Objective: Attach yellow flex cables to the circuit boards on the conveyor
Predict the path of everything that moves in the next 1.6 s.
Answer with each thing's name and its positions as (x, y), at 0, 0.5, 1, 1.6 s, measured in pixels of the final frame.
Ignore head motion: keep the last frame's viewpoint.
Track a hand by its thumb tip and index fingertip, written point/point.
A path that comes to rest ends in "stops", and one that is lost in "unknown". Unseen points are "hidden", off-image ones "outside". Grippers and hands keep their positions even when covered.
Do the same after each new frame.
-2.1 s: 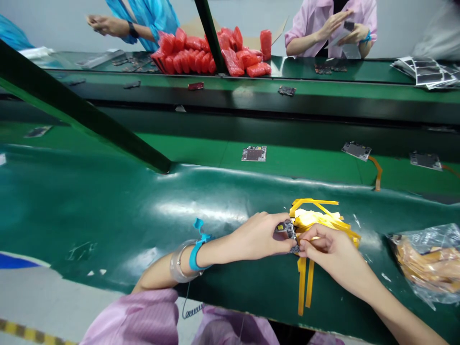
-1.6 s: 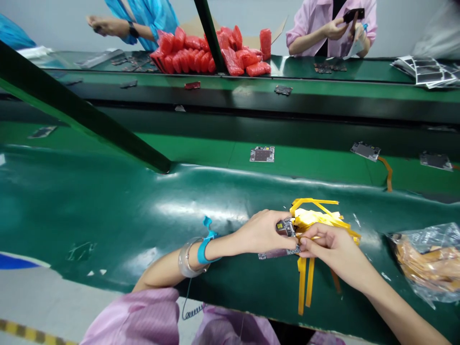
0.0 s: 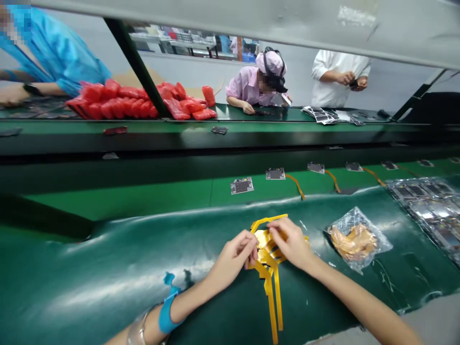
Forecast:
left hand: (254, 239)/(255, 247) (256, 246)/(254, 255) (253, 259)/(254, 269) (248, 246)/(252, 246)
right hand: (274, 226)/(271, 226) (276, 223)/(270, 217) (239, 259)/(230, 274) (274, 251)/(273, 254)

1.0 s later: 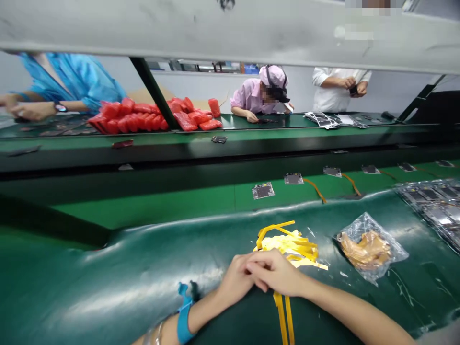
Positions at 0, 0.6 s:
left hand: (262, 268)/(264, 278) (257, 254)/(260, 254)
right hand: (248, 268)/(240, 282) (283, 260)/(282, 262)

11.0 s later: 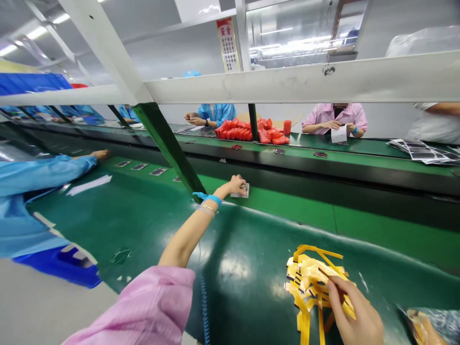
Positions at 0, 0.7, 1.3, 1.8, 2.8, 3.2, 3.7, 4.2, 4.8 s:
grey circuit board: hidden (314, 269) (309, 267) (303, 255) (293, 269) (292, 271) (290, 272) (289, 268) (311, 193)
yellow flex cable: (331, 286) (338, 270) (328, 263) (321, 268) (318, 274) (316, 273) (314, 274) (310, 271) (318, 211)
right hand: (331, 289)/(330, 283) (332, 291)/(330, 291) (331, 292)/(328, 292) (327, 290)/(330, 279) (318, 297)/(325, 315) (314, 300)/(322, 317) (312, 300)/(318, 316) (315, 289)/(308, 294) (337, 205)/(337, 208)

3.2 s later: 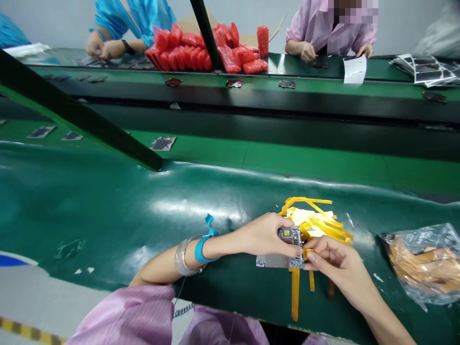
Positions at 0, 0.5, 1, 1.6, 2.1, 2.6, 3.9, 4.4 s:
grey circuit board: (283, 250) (280, 249) (278, 249) (302, 134) (401, 125) stops
yellow flex cable: (331, 285) (326, 283) (319, 285) (313, 159) (407, 156) stops
left hand: (301, 254)/(288, 248) (304, 253)/(282, 245) (310, 236)/(283, 244) (199, 153)/(201, 154) (245, 176)/(249, 178) (254, 193)/(258, 194) (255, 200)/(253, 195) (255, 198)/(254, 194)
right hand: (307, 255)/(313, 265) (304, 255)/(309, 264) (307, 243)/(298, 245) (333, 149)/(330, 153) (350, 201)/(348, 198) (302, 229)/(298, 225) (334, 230)/(330, 231) (333, 231)/(328, 233)

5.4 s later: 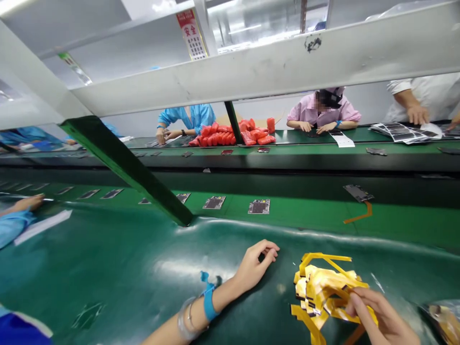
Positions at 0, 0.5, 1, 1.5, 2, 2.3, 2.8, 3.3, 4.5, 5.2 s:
grey circuit board: (213, 202) (213, 202) (213, 202) (213, 202) (213, 202) (246, 206) (271, 210) (329, 301) (308, 316) (308, 321)
yellow flex cable: hidden hidden hidden outside outside (356, 340) outside outside outside outside
left hand: (274, 250)/(278, 253) (275, 251)/(279, 254) (275, 251)/(279, 254) (276, 255)/(275, 252) (274, 247)/(276, 249) (252, 212)/(252, 199) (273, 213)/(270, 216) (332, 309)/(327, 320) (330, 318)/(325, 312) (332, 323)/(315, 316)

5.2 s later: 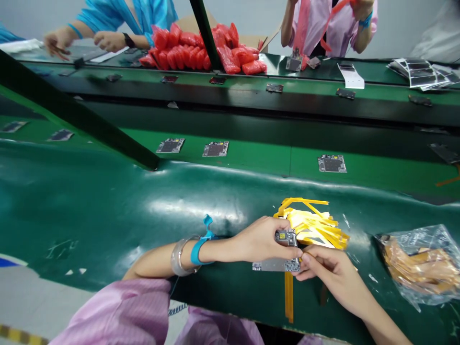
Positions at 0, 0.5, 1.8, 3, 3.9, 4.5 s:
grey circuit board: (279, 255) (270, 241) (346, 149) stops
yellow flex cable: (323, 289) (309, 280) (364, 179) stops
grey circuit board: (171, 146) (171, 146) hidden (274, 235) (233, 250) (262, 244)
yellow flex cable: hidden hidden hidden (315, 228) (331, 260) (304, 240)
left hand: (301, 253)/(286, 247) (284, 211)/(283, 206) unknown
right hand: (301, 255)/(299, 271) (298, 236)/(296, 237) (287, 222)/(289, 228) (305, 228)/(303, 224) (298, 220)/(299, 229) (300, 238)/(304, 249)

